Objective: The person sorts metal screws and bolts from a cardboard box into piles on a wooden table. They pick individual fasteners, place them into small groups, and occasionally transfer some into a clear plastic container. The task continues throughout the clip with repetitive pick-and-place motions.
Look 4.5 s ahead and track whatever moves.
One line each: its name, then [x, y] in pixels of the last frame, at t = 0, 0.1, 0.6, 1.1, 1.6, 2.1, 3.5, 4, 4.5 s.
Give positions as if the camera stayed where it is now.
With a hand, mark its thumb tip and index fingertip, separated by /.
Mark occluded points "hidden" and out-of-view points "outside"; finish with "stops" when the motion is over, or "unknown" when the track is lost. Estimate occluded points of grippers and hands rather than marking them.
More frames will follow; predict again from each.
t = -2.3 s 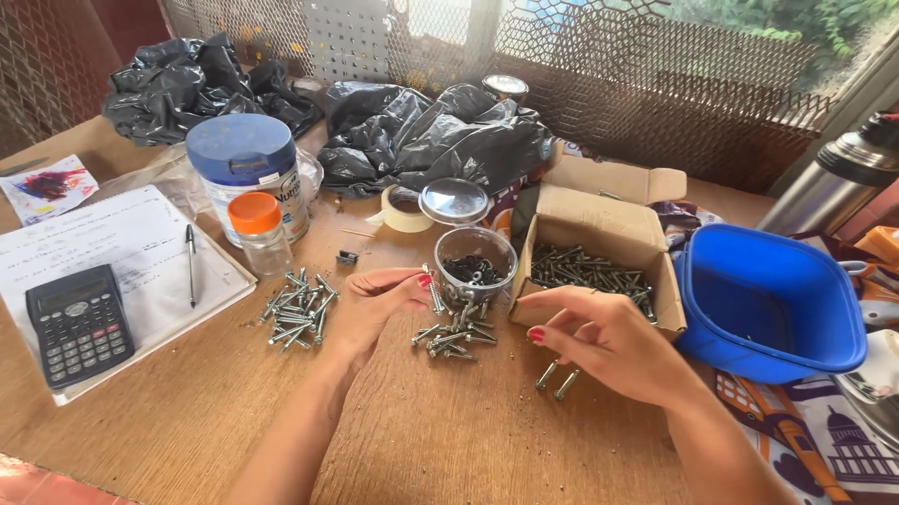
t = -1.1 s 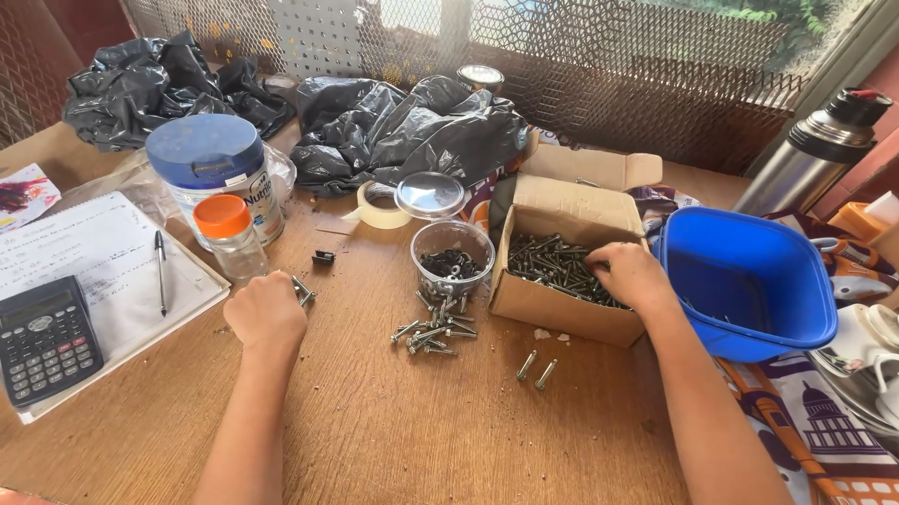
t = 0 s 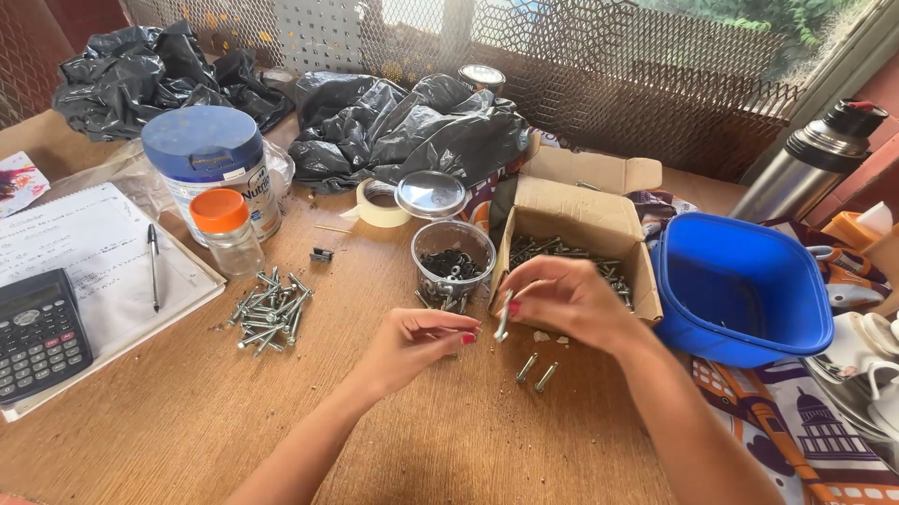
silver bolt: [503, 317] [493, 326] [467, 344] [456, 331] [380, 292] hidden hidden hidden hidden
silver bolt: hidden hidden hidden hidden hidden hidden hidden [573, 332] [612, 304]
left hand: [467, 343]/[475, 325] [465, 340]/[475, 322] [466, 343]/[476, 328] [453, 337]/[462, 320] [377, 297]/[386, 280] [257, 296]/[264, 292] [439, 318]/[434, 313] [569, 351]/[572, 331] [605, 320]/[605, 305]
right hand: [516, 311]/[504, 290] [507, 321]/[493, 301] [483, 327]/[471, 314] [515, 305]/[503, 288] [575, 280]/[563, 261] [601, 249]/[598, 241] [586, 240]/[583, 238] [579, 380]/[581, 373] [623, 312]/[612, 302]

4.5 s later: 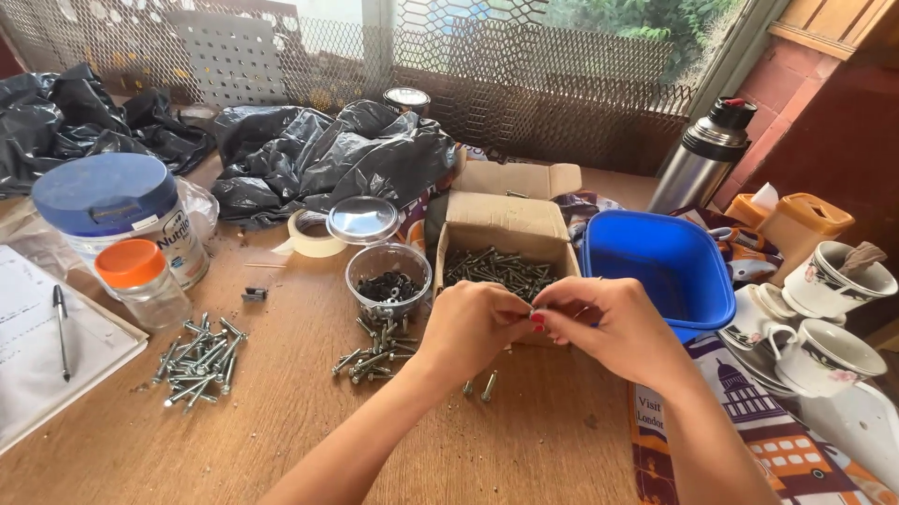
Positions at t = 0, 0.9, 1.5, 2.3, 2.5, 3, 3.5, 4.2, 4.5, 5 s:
silver bolt: [534, 311] [503, 387] stops
silver bolt: hidden hidden hidden hidden hidden hidden hidden hidden [463, 270] [460, 295]
left hand: [532, 327]/[530, 313] [463, 272]/[465, 257] [448, 272]/[452, 258] [458, 279]/[461, 266] [456, 277]/[459, 265] [400, 350]/[395, 340] [375, 326]/[373, 323] [408, 326]/[392, 310] [421, 282]/[422, 281] [454, 306]/[460, 289]
right hand: [543, 319]/[533, 310] [535, 364]/[519, 355] [501, 260]/[496, 259] [492, 260]/[480, 245] [488, 279]/[477, 266] [519, 256]/[516, 245] [503, 281]/[500, 277] [481, 281]/[495, 266] [479, 264]/[475, 255] [474, 290]/[463, 279]

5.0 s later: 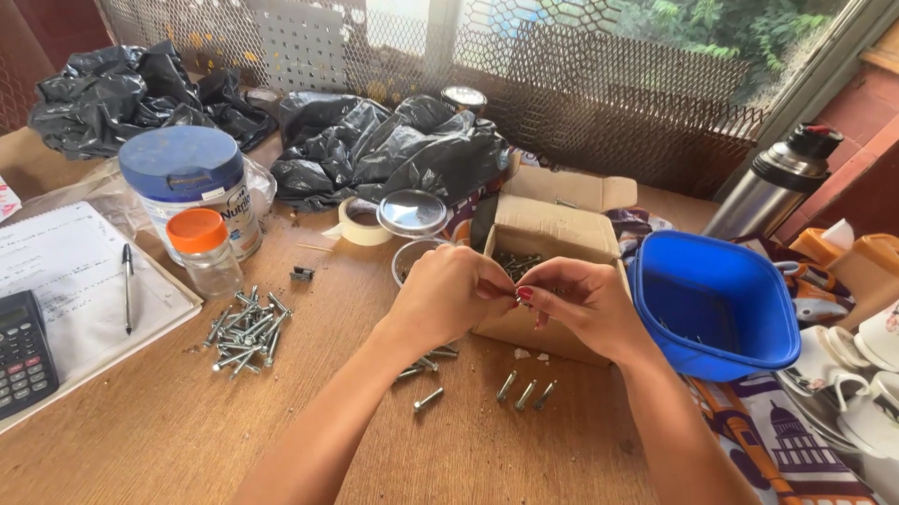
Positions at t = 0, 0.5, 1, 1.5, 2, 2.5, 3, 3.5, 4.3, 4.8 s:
silver bolt: [515, 296] [491, 308] hidden hidden hidden hidden hidden hidden hidden hidden
silver bolt: hidden hidden hidden hidden hidden hidden [550, 272] [513, 290] hidden hidden
left hand: [510, 306]/[516, 290] [485, 313]/[510, 289] [454, 318]/[451, 316] [446, 330]/[444, 323] [454, 329]/[446, 311] [468, 329]/[455, 317] [525, 279]/[534, 272] [515, 281]/[521, 269] [447, 336]/[448, 324] [441, 324]/[439, 319]
right hand: [529, 293]/[519, 281] [569, 269]/[565, 260] [561, 304]/[558, 291] [554, 308]/[543, 285] [552, 319]/[541, 293] [555, 311]/[551, 300] [558, 289]/[571, 256] [569, 278]/[567, 248] [544, 320]/[539, 288] [529, 301]/[537, 290]

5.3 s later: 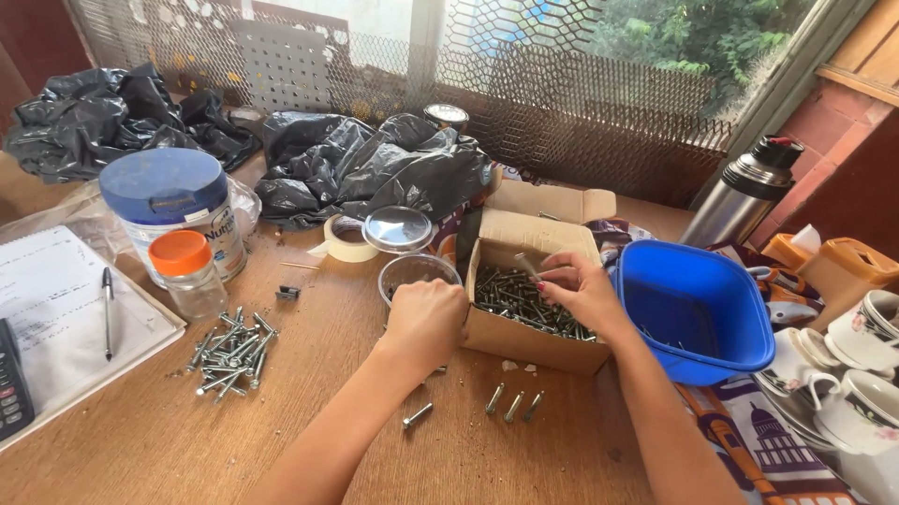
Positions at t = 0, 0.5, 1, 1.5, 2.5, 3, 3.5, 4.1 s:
silver bolt: [530, 269] [542, 314] [511, 404] [501, 419] stops
silver bolt: hidden hidden hidden hidden hidden [515, 300] [511, 306] [493, 283]
left hand: [455, 328]/[445, 316] [519, 333]/[523, 320] [481, 334]/[493, 328] [486, 342]/[494, 324] [483, 343]/[485, 315] [494, 309]/[503, 297] [508, 319]/[519, 292] [488, 301]/[495, 280]
right hand: [539, 288]/[544, 261] [551, 319]/[537, 298] [527, 398]/[521, 395] [514, 410]/[508, 409] [553, 291]/[548, 289] [522, 307]/[522, 276] [519, 308]/[520, 276] [551, 292]/[541, 281]

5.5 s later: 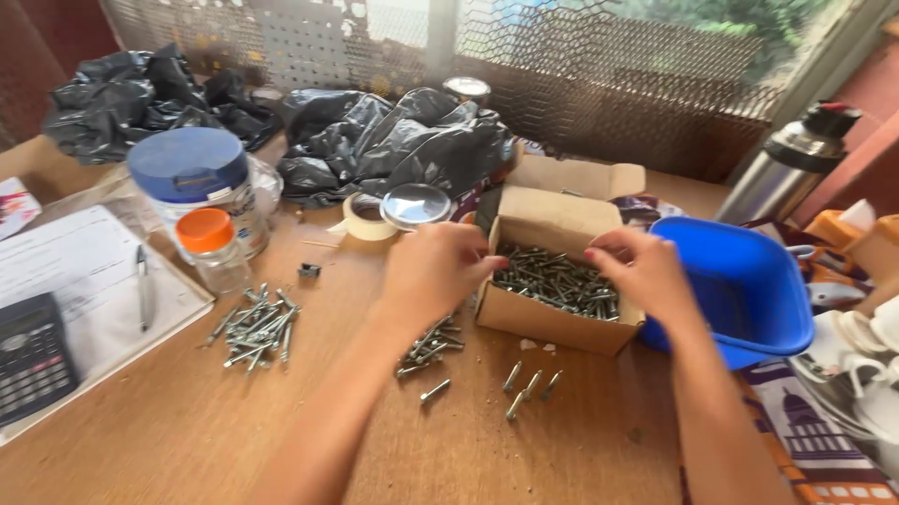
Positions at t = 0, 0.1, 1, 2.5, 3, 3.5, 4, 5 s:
left hand: [497, 264]/[491, 258] [531, 255]/[526, 250] [505, 243]/[506, 237] [465, 309]/[465, 307] [465, 287]/[467, 296] [465, 288]/[467, 291] [510, 277]/[507, 266] [482, 282]/[485, 284]
right hand: [593, 254]/[591, 242] [584, 260]/[583, 252] [558, 270]/[559, 261] [590, 244]/[586, 237] [564, 265]/[560, 257] [547, 272]/[548, 265] [564, 242]/[551, 234] [568, 260]/[552, 251]

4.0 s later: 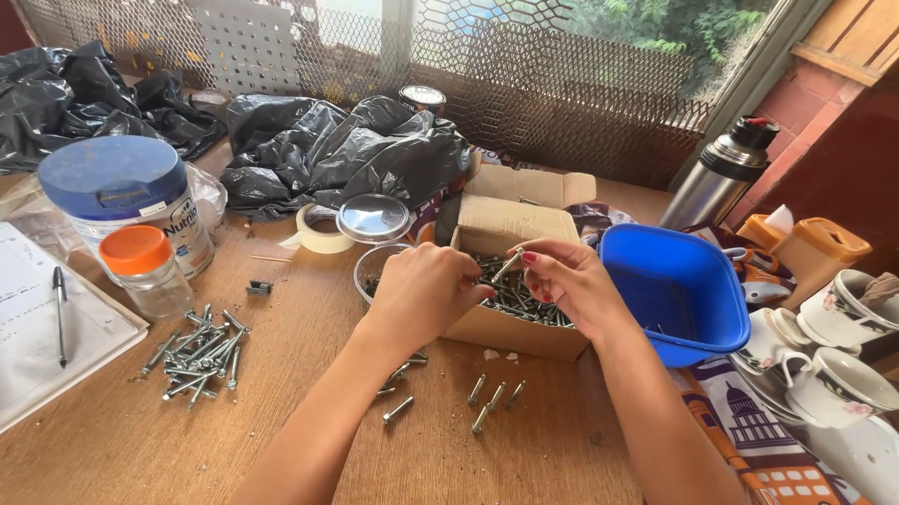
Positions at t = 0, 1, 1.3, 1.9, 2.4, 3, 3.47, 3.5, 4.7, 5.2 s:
left hand: [475, 294]/[472, 282] [447, 297]/[450, 299] [419, 323]/[418, 317] [435, 308]/[435, 300] [475, 262]/[473, 261] [466, 287]/[469, 277] [412, 300]/[414, 297] [410, 302]/[412, 297] [439, 294]/[437, 301] [442, 296]/[439, 297]
right hand: [527, 256]/[514, 247] [532, 276]/[516, 267] [581, 258]/[567, 247] [548, 270]/[542, 257] [511, 299]/[521, 294] [489, 284]/[477, 271] [506, 276]/[497, 252] [509, 275]/[499, 252] [494, 288]/[496, 280] [494, 287]/[503, 281]

